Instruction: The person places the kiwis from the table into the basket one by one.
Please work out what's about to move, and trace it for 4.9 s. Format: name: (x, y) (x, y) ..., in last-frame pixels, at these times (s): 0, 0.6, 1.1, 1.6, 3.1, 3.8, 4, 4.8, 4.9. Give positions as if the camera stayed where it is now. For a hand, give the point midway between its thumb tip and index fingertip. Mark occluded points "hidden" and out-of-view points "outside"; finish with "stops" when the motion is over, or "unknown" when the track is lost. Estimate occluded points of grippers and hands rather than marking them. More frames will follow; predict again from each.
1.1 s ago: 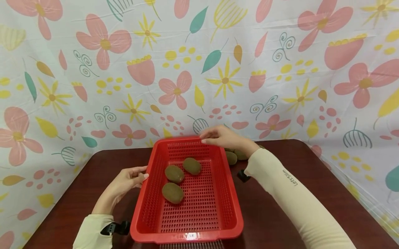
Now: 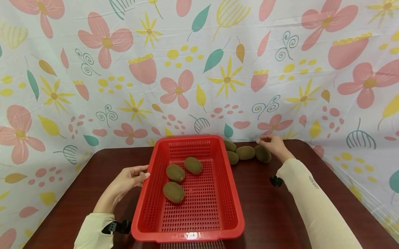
brown kiwi: (263, 154) (263, 154) (263, 155) (265, 153) (233, 132) (205, 135) (198, 140) (187, 168) (188, 171)
right hand: (265, 138) (269, 148) (270, 151) (273, 149) (240, 128) (212, 131) (203, 136) (192, 168) (194, 170)

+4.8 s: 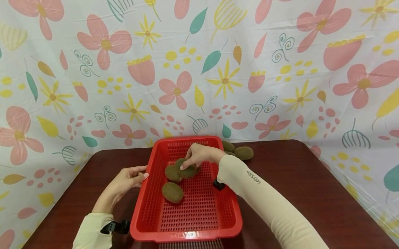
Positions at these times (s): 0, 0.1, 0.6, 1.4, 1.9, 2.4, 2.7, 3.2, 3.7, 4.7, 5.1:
brown kiwi: (186, 168) (186, 171) (189, 179) (192, 186) stops
right hand: (191, 168) (193, 170) (197, 175) (198, 181) (195, 181) (194, 169) (197, 160) (219, 142) (241, 139) (246, 151) (247, 151)

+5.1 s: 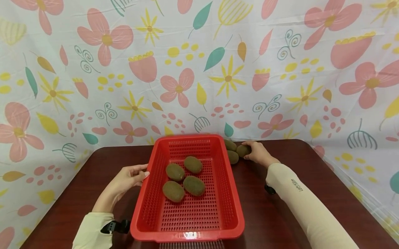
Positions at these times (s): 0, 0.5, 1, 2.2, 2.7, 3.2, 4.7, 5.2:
brown kiwi: (244, 151) (245, 150) (245, 149) (239, 137) (226, 131) (211, 134) (204, 155) (206, 159)
right hand: (250, 151) (251, 150) (252, 149) (244, 136) (231, 130) (214, 134) (207, 153) (209, 155)

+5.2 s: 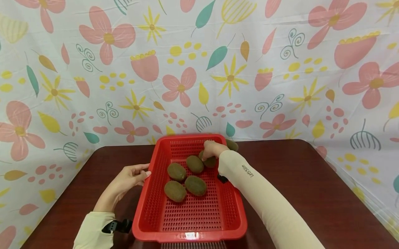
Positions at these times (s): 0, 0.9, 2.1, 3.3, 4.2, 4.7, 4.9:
brown kiwi: (234, 157) (234, 157) (234, 157) (233, 156) (235, 156) (238, 153) (240, 150)
right hand: (210, 155) (206, 149) (235, 137) (234, 155) (238, 157) (244, 154) (246, 151)

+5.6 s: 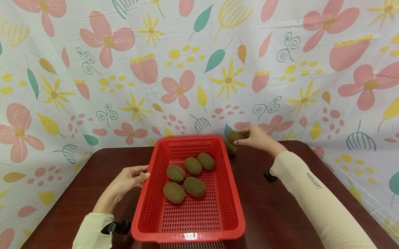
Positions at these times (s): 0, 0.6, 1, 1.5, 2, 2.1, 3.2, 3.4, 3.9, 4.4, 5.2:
brown kiwi: (236, 138) (215, 131) (200, 132) (187, 138) (179, 147) (179, 148) (176, 159) (175, 161) stops
right hand: (242, 138) (221, 131) (205, 132) (191, 139) (184, 147) (183, 148) (180, 160) (180, 160) (181, 156) (185, 142) (227, 130)

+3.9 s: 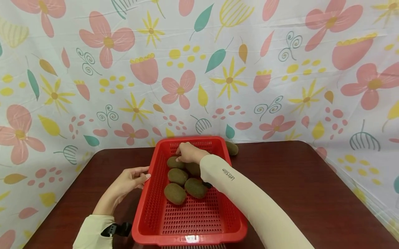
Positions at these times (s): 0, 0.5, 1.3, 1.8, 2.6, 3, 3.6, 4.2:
brown kiwi: (232, 149) (232, 149) (232, 149) (232, 149) (229, 146) (229, 145) (232, 146) (242, 150)
right hand: (182, 157) (186, 143) (228, 130) (237, 138) (228, 144) (231, 146) (238, 148) (246, 149)

